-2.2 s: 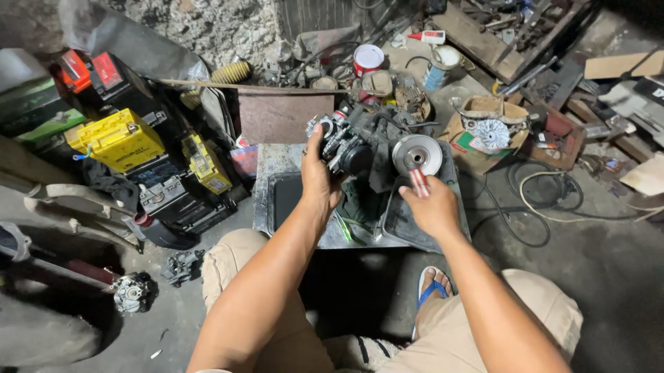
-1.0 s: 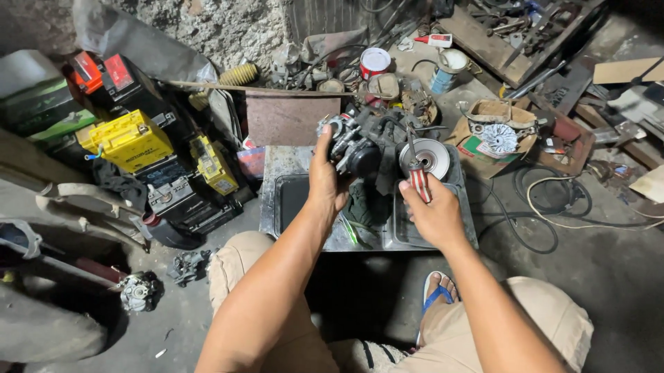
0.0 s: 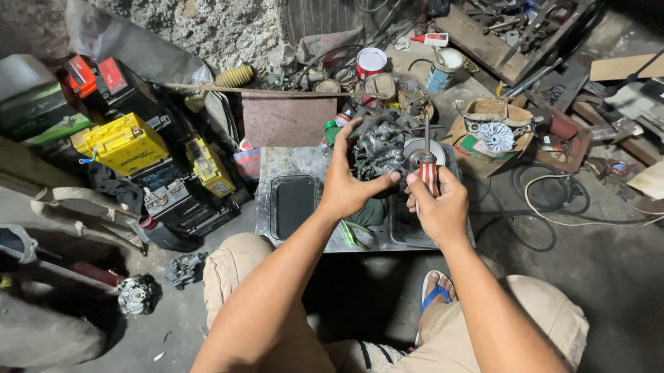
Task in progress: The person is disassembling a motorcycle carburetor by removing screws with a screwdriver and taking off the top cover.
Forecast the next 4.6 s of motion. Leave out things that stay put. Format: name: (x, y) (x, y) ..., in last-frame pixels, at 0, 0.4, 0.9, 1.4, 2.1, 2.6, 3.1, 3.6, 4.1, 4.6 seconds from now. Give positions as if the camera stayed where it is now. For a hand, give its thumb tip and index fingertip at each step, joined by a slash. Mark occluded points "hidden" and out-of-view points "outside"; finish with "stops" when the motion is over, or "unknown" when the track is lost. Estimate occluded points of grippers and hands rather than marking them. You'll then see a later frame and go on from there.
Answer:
metal carburetor with black cap: (376, 148) (343, 143) (354, 136) (393, 166) (396, 181) (397, 189) (397, 191) (400, 189) (392, 149) (358, 144)
screwdriver with stars-and-stripes handle: (427, 166) (421, 167) (427, 166) (447, 153) (430, 156) (433, 158) (432, 156) (438, 156) (464, 150) (424, 172)
left hand: (397, 175)/(357, 114) (331, 125)/(331, 127) (376, 153)/(321, 109) (392, 203)/(391, 132) (377, 213)/(412, 155) (376, 217)/(413, 162) (375, 218)/(416, 162) (374, 220)/(418, 157) (378, 161)/(376, 157) (362, 139)/(358, 145)
right hand: (411, 177)/(411, 180) (409, 182)/(413, 172) (405, 178)/(413, 173) (409, 170)/(433, 158) (400, 187)/(427, 176) (401, 183)/(414, 174) (403, 183)/(419, 173) (406, 179)/(423, 175) (423, 156)/(439, 161) (414, 171)/(414, 180)

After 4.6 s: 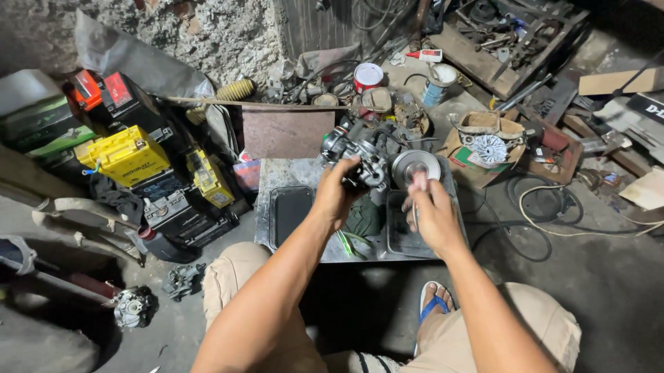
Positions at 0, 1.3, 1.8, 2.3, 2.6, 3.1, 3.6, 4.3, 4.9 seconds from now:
metal carburetor with black cap: (355, 157) (355, 158) (350, 165) (343, 164) (341, 162) (337, 163) stops
screwdriver with stars-and-stripes handle: (419, 184) (399, 215) (401, 210) (403, 199) (399, 199) (397, 201) (398, 199) (393, 202) (400, 198)
left hand: (359, 153)/(355, 158) (359, 155)/(358, 161) (359, 167)/(347, 175) (350, 159)/(344, 169) (346, 159)/(341, 169) (342, 165)/(336, 171) (344, 162)/(335, 171) (336, 162)/(332, 171) (341, 156)/(336, 164)
right hand: (409, 184)/(409, 192) (411, 214)/(398, 214) (403, 218)/(407, 206) (432, 195)/(416, 200) (418, 204)/(412, 203) (423, 203)/(411, 207) (430, 202)/(414, 206) (406, 213)/(405, 205) (430, 200)/(419, 197)

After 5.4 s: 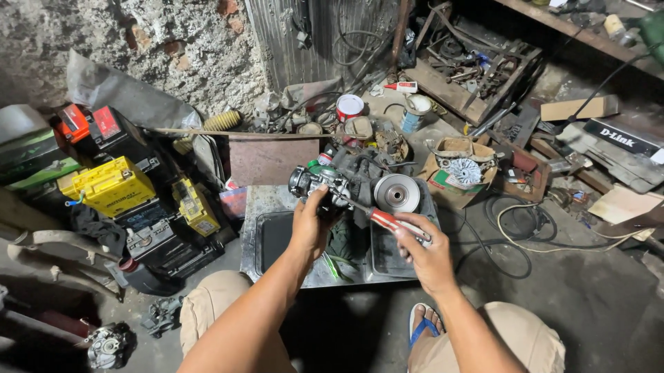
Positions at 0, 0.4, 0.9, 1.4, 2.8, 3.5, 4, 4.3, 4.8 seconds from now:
right hand: (395, 230)/(397, 215) (394, 231)/(396, 216) (399, 231)/(406, 217) (397, 227)/(390, 221) (397, 232)/(401, 213) (401, 227)/(395, 220) (396, 237)/(400, 218) (415, 219)/(399, 217) (413, 222)/(397, 222)

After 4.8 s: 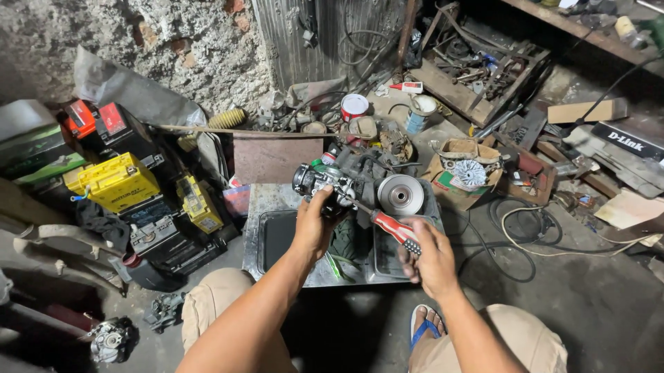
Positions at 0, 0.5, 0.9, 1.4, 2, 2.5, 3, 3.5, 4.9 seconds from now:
right hand: (417, 223)/(401, 223) (410, 224)/(406, 214) (394, 235)/(399, 217) (398, 234)/(398, 220) (406, 227)/(398, 222) (412, 224)/(398, 225) (410, 226)/(398, 224) (412, 227)/(406, 219) (400, 231)/(406, 212)

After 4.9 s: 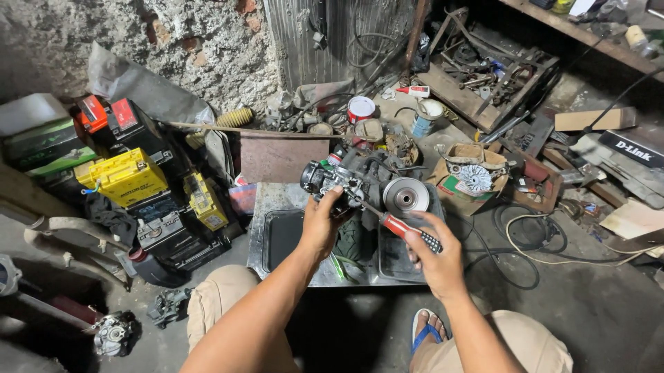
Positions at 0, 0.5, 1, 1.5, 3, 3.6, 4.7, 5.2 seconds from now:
right hand: (406, 234)/(412, 215) (400, 237)/(405, 222) (411, 230)/(408, 223) (419, 226)/(408, 218) (407, 234)/(406, 225) (421, 229)/(418, 219) (419, 225)/(415, 222) (415, 229)/(404, 226)

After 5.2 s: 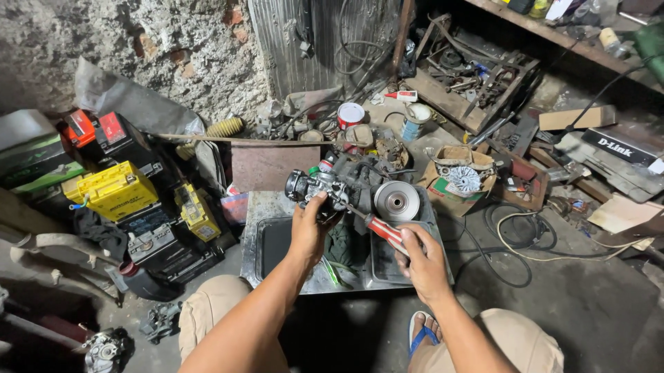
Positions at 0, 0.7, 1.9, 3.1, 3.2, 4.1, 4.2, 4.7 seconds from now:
right hand: (405, 231)/(394, 228) (402, 235)/(406, 222) (402, 233)/(400, 224) (397, 235)/(400, 221) (396, 236)/(404, 218) (418, 223)/(402, 224) (402, 231)/(410, 219) (404, 230)/(399, 223)

